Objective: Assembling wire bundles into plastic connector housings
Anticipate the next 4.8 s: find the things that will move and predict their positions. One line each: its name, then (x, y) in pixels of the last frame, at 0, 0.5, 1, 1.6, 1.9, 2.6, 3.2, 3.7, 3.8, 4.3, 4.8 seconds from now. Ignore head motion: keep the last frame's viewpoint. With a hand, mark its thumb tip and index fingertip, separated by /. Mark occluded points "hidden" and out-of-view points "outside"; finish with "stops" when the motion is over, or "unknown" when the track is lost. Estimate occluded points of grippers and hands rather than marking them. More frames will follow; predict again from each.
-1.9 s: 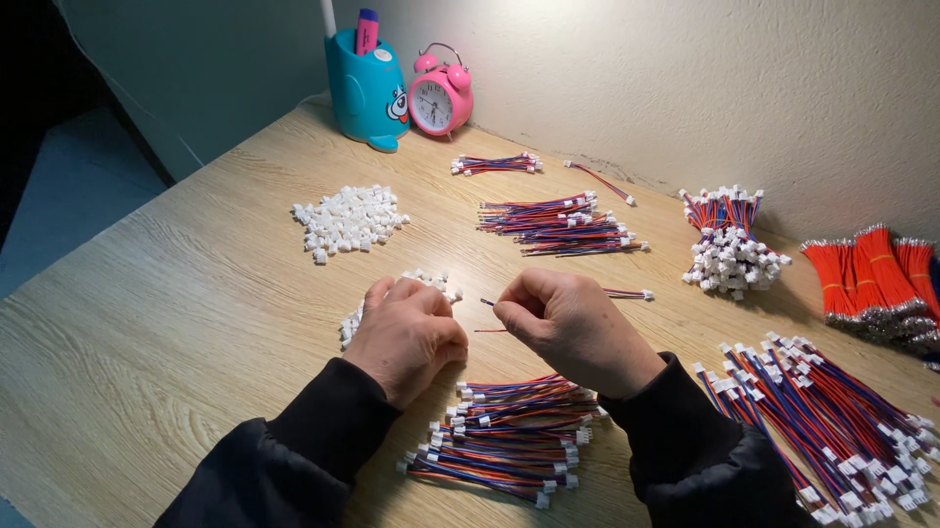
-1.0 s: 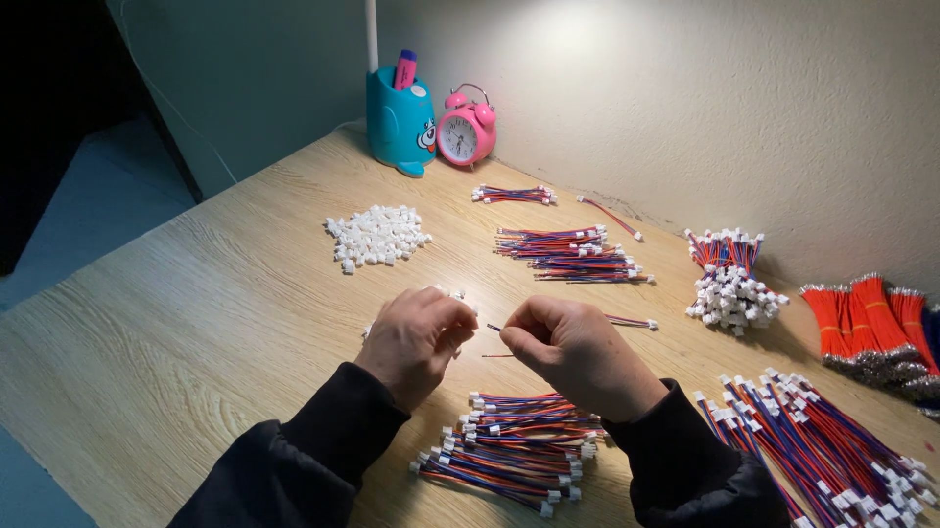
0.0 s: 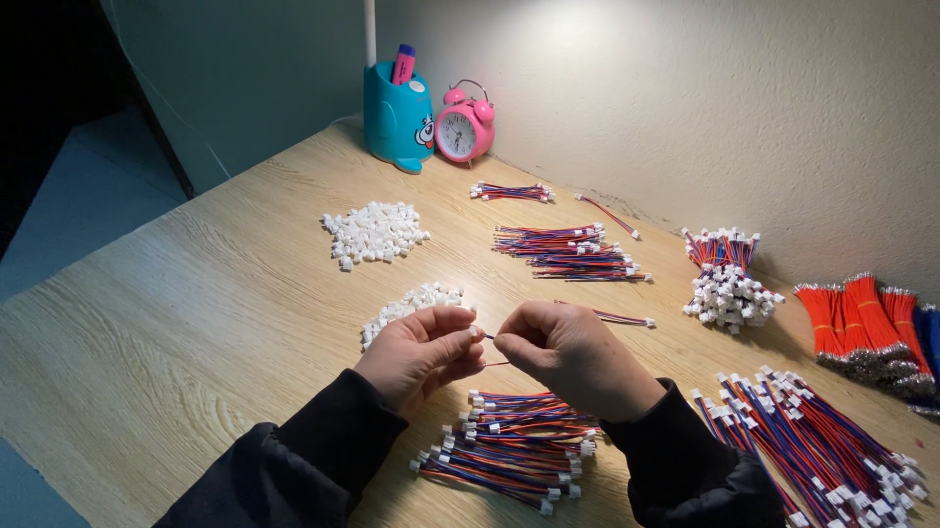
red and blue wire bundle with white plug: (496, 345) (500, 351) (498, 356) (510, 341) (525, 340) (522, 341) (513, 346) hidden hidden hidden hidden
red and blue wire bundle with white plug: (607, 315) (607, 315) (607, 315) (607, 315) (607, 315) (607, 315) (607, 315) (607, 315) (614, 315) (528, 327) (521, 339)
left hand: (473, 337)/(472, 324) (474, 343)/(478, 333) (475, 345)/(479, 334) (468, 333)/(472, 325) (466, 330)/(472, 324) (470, 334)/(476, 328) (465, 335)/(469, 326) (483, 371)/(476, 382) (483, 366)/(483, 372) (504, 352)/(496, 303) (489, 344)/(495, 355)
right hand: (506, 339)/(500, 345) (505, 344)/(501, 352) (503, 345)/(501, 351) (485, 347)/(481, 341) (486, 342)/(489, 345) (497, 340)/(503, 345) (479, 341)/(488, 348) (644, 332)/(645, 310) (642, 330)/(649, 327) (535, 330)/(546, 324) (532, 341)/(541, 340)

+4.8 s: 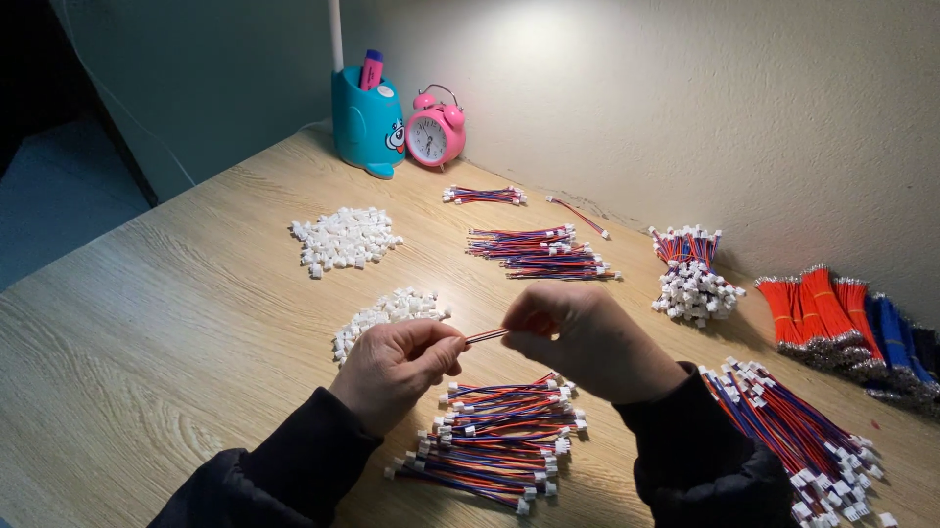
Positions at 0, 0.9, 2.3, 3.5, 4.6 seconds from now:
red and blue wire bundle with white plug: (486, 336) (462, 335) (500, 325) (483, 348) (485, 354)
left hand: (461, 344)/(468, 355) (448, 336)/(451, 336) (454, 314)/(446, 301) (445, 330)/(452, 321) (454, 344)/(452, 327)
right hand: (504, 340)/(512, 339) (485, 335)/(482, 346) (493, 322)/(491, 326) (481, 345)/(480, 350) (488, 349)/(486, 355)

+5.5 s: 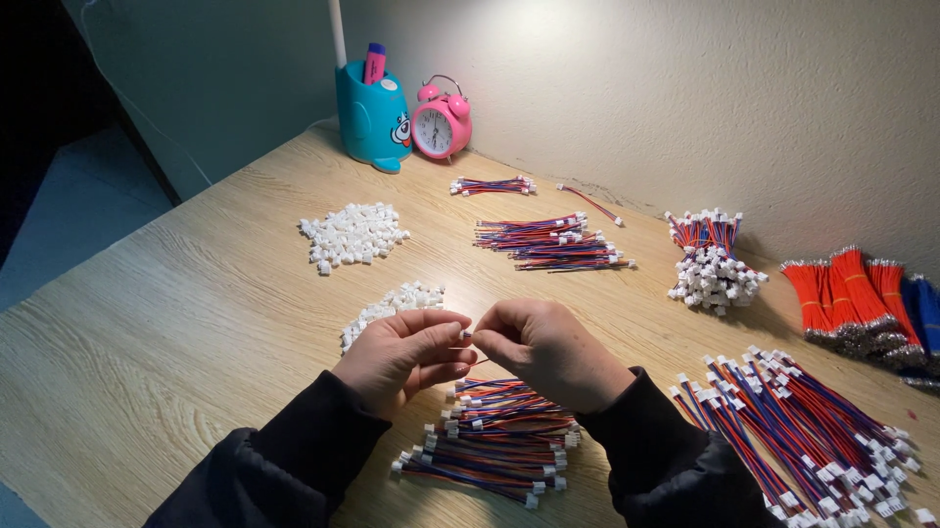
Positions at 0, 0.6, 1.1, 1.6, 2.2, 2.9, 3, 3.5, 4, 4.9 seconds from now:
red and blue wire bundle with white plug: (482, 346) (496, 331) (498, 332) (498, 334) (492, 336) hidden hidden hidden hidden hidden
red and blue wire bundle with white plug: hidden hidden hidden hidden hidden hidden hidden (576, 275) (620, 261) (515, 309)
left hand: (460, 330)/(465, 325) (450, 325)/(453, 309) (448, 325)/(450, 307) (447, 325)/(451, 308) (452, 327)/(452, 309) (475, 363)/(476, 382) (486, 376)/(490, 385) (495, 378)/(500, 359) (472, 347)/(483, 320) (462, 326)/(464, 332)
right hand: (480, 333)/(474, 339) (486, 331)/(488, 337) (489, 330)/(492, 338) (487, 332)/(492, 339) (479, 333)/(484, 340) (628, 272)/(636, 245) (629, 269)/(633, 243) (626, 290)/(621, 295) (669, 240)/(664, 248) (568, 281)/(563, 279)

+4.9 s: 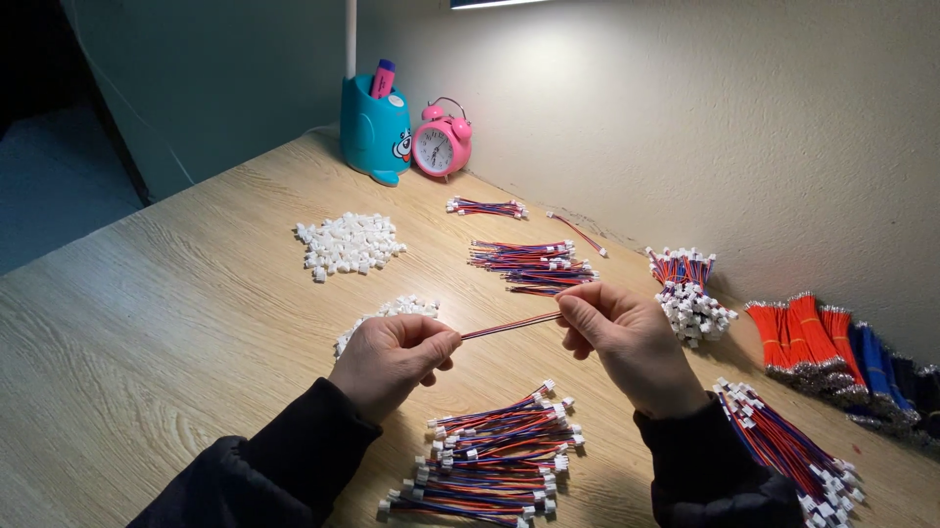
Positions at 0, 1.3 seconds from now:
red and blue wire bundle with white plug: (510, 326) (480, 344)
right hand: (562, 302)/(556, 301) (485, 345)/(480, 337)

